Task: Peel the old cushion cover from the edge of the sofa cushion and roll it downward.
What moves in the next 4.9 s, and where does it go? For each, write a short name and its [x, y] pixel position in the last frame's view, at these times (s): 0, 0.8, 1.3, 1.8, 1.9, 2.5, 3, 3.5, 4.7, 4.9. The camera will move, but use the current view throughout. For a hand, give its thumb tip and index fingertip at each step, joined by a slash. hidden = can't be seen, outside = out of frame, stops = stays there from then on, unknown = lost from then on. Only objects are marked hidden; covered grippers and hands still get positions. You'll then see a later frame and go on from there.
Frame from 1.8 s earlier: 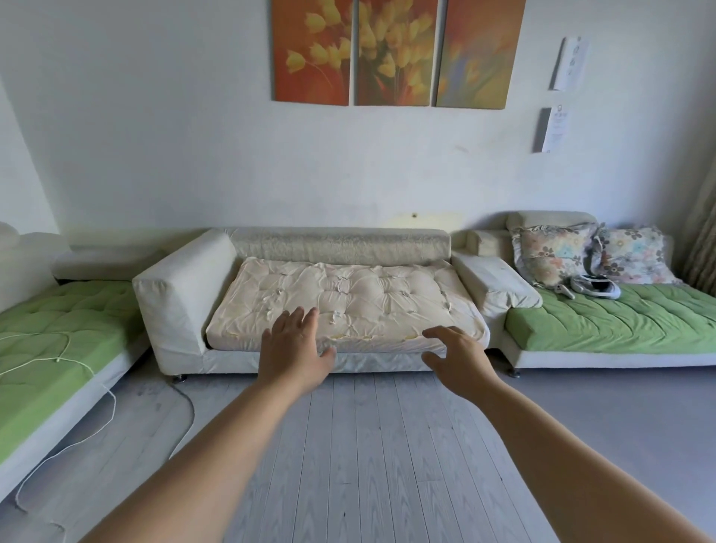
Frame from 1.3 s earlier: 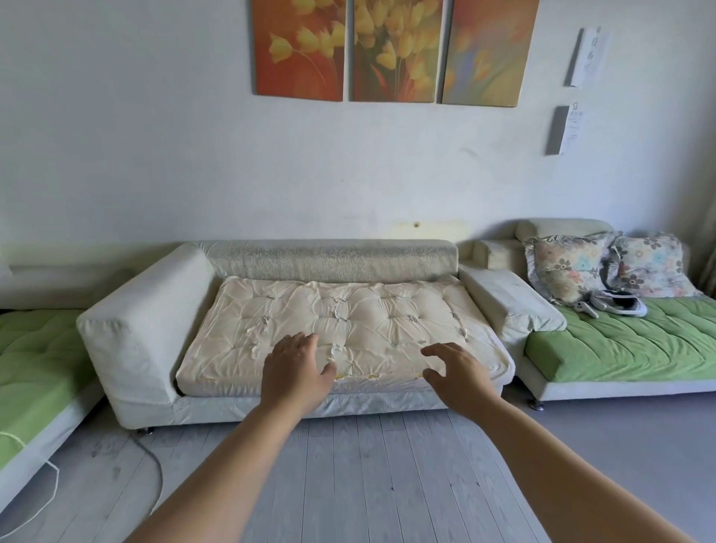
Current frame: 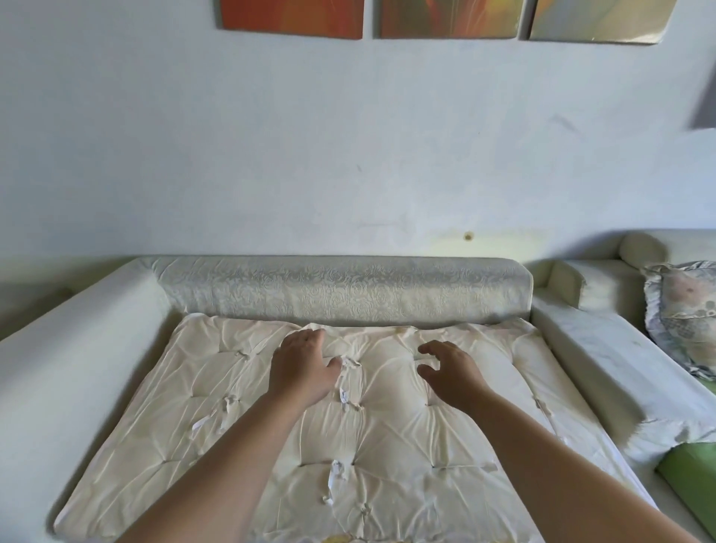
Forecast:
cream quilted cushion cover with peach edging: [358, 425] [358, 425] [358, 425] [358, 425] [358, 425] [376, 397] [375, 394] [377, 366] [388, 315] [389, 315]
long green and yellow sofa seat cushion: [358, 425] [358, 425] [358, 425] [358, 425] [358, 425] [376, 409] [375, 405] [378, 372] [381, 296] [394, 293]
left hand: [338, 350]/[322, 329] [343, 293]/[334, 285] [359, 294]/[351, 291] [357, 320]/[350, 316] [358, 327]/[350, 321] [365, 347]/[350, 340] [367, 347]/[352, 347] [367, 325]/[352, 329] [384, 270]/[359, 276] [394, 279]/[392, 252]
right hand: [419, 365]/[418, 348] [390, 301]/[391, 297] [397, 302]/[397, 301] [383, 325]/[387, 319] [382, 332]/[387, 322] [381, 353]/[386, 342] [379, 351]/[392, 349] [382, 327]/[394, 326] [402, 272]/[422, 280] [402, 272]/[421, 280]

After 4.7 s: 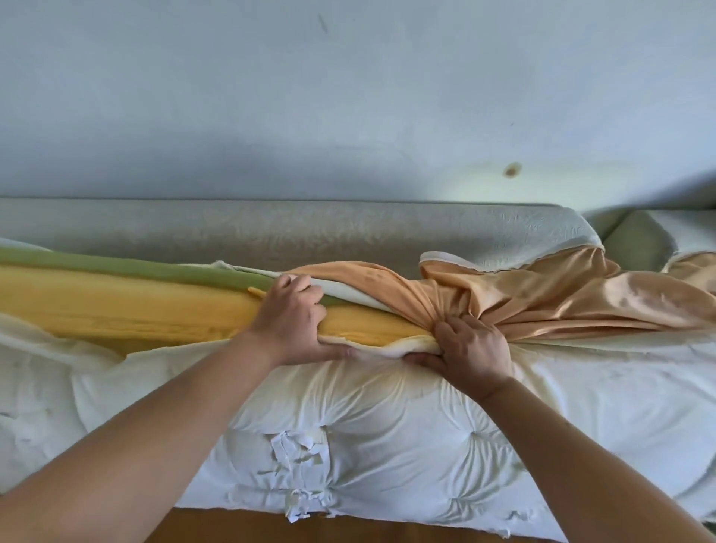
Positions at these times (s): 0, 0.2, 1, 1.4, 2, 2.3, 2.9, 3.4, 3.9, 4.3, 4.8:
cream quilted cushion cover with peach edging: [369, 414] [372, 413] [424, 425] [459, 433] [511, 408] [526, 412] [579, 420] [583, 432] [525, 409] [537, 402] [631, 433]
long green and yellow sofa seat cushion: [358, 330] [383, 327] [313, 330] [343, 326] [493, 293] [484, 287] [526, 304] [545, 306] [599, 312] [599, 310] [594, 319]
left hand: [361, 344]/[309, 326] [384, 368]/[383, 273] [429, 375]/[423, 331] [546, 401]/[558, 299] [548, 376]/[535, 340] [648, 385]/[609, 311] outside/[653, 297] outside outside outside outside
right hand: [406, 343]/[447, 345] [404, 345]/[446, 347] [523, 389]/[520, 310] [542, 407]/[562, 367] [679, 396]/[655, 321] [678, 388]/[678, 341] outside outside outside outside outside

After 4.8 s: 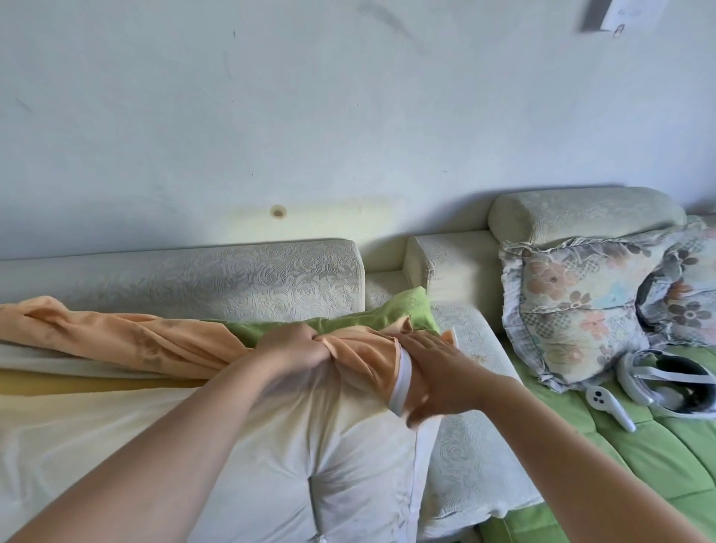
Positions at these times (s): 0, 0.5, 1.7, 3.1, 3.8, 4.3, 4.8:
cream quilted cushion cover with peach edging: [274, 442] [275, 462] [242, 405] [190, 441] [240, 458] [149, 489] [190, 520]
long green and yellow sofa seat cushion: [246, 336] [251, 341] [353, 320] [306, 332] [304, 323] [289, 371] [285, 365]
left hand: [342, 344]/[315, 360] [376, 381]/[338, 329] [376, 359]/[376, 347] [315, 416]/[318, 408] [313, 370]/[297, 364] [292, 458]/[289, 454] [278, 438]/[271, 415]
right hand: [402, 422]/[390, 329] [388, 340]/[392, 345] [402, 418]/[424, 419] [382, 420]/[370, 414] [348, 402]/[349, 368] [338, 466]/[336, 473] [330, 483]/[319, 455]

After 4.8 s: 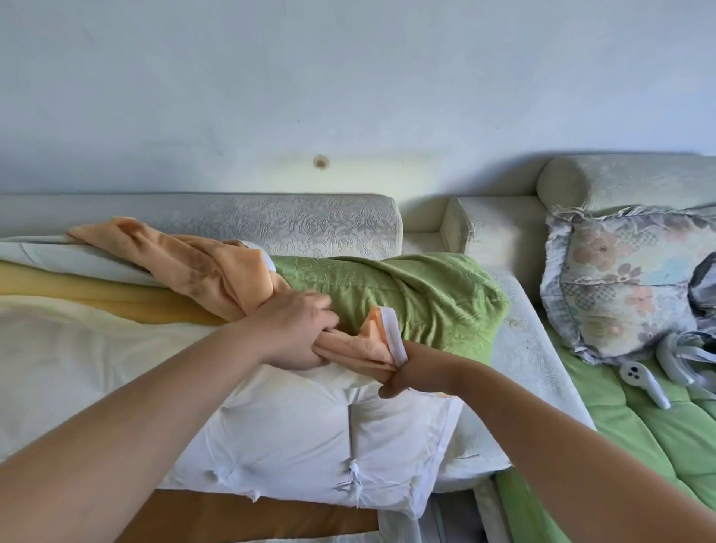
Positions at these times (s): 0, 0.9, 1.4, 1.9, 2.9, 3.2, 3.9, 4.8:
cream quilted cushion cover with peach edging: [257, 409] [232, 357] [177, 355] [244, 370] [222, 400] [189, 407] [150, 378] [90, 330]
long green and yellow sofa seat cushion: [341, 289] [344, 254] [303, 270] [324, 272] [294, 286] [271, 280] [276, 278] [199, 246]
left hand: [335, 350]/[327, 332] [295, 261]/[299, 241] [273, 325]/[272, 340] [293, 293]/[298, 301] [235, 346]/[239, 345] [228, 339]/[233, 341] [179, 311]/[212, 217] [107, 256]/[123, 247]
right hand: [379, 396]/[368, 374] [343, 308]/[366, 279] [355, 339]/[353, 306] [353, 349]/[352, 335] [345, 357]/[345, 337] [243, 363]/[268, 317] [239, 336]/[244, 339] [169, 286]/[185, 280]

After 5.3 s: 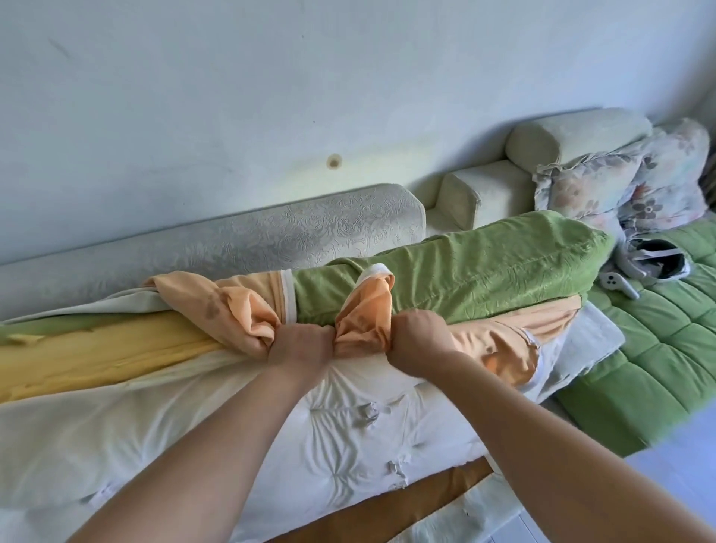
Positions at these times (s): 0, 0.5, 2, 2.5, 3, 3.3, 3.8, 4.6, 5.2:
cream quilted cushion cover with peach edging: [341, 414] [318, 434] [237, 446] [220, 462] [223, 456] [216, 453] [172, 455] [41, 517] outside
long green and yellow sofa seat cushion: [330, 291] [336, 295] [282, 307] [246, 324] [247, 321] [257, 321] [221, 322] [104, 336] [53, 345]
left hand: [322, 338]/[325, 341] [297, 346]/[306, 337] [220, 347]/[212, 326] [169, 395]/[183, 392] [194, 414]/[184, 379] [225, 315]/[209, 284] [121, 307]/[132, 302] outside outside/[48, 368]
right hand: [393, 335]/[393, 335] [396, 363]/[383, 353] [291, 378]/[297, 369] [288, 381]/[285, 377] [298, 388]/[296, 390] [299, 396]/[297, 396] [290, 405]/[292, 395] [82, 393]/[86, 373] [47, 424]/[66, 409]

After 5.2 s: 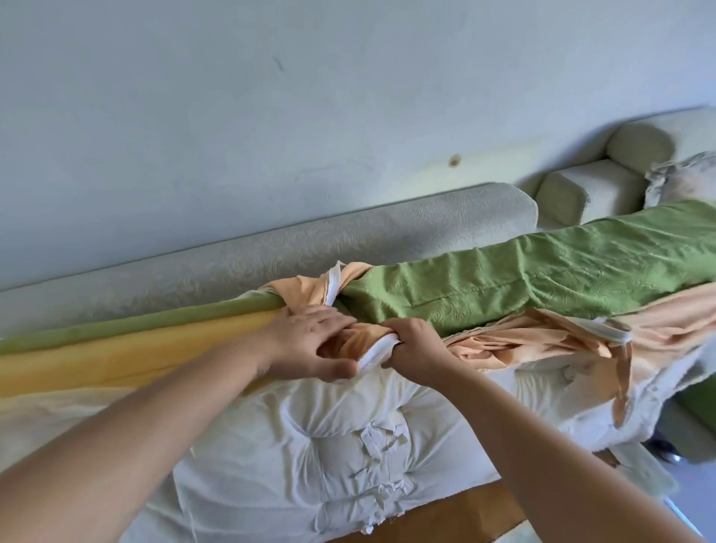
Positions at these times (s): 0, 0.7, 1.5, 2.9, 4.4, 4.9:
cream quilted cushion cover with peach edging: [352, 420] [301, 467] [301, 482] [228, 501] [61, 514] [141, 505]
long green and yellow sofa seat cushion: [386, 293] [355, 323] [347, 338] [296, 338] [189, 380] [250, 350]
left hand: [364, 372]/[356, 316] [261, 401]/[261, 383] [265, 410]/[272, 411] [184, 474]/[186, 467] [169, 327]/[175, 287] [170, 359]/[203, 321]
right hand: [380, 357]/[380, 349] [350, 394]/[363, 361] [352, 457]/[346, 405] [267, 370]/[285, 396] outside/[46, 501] [164, 423]/[204, 380]

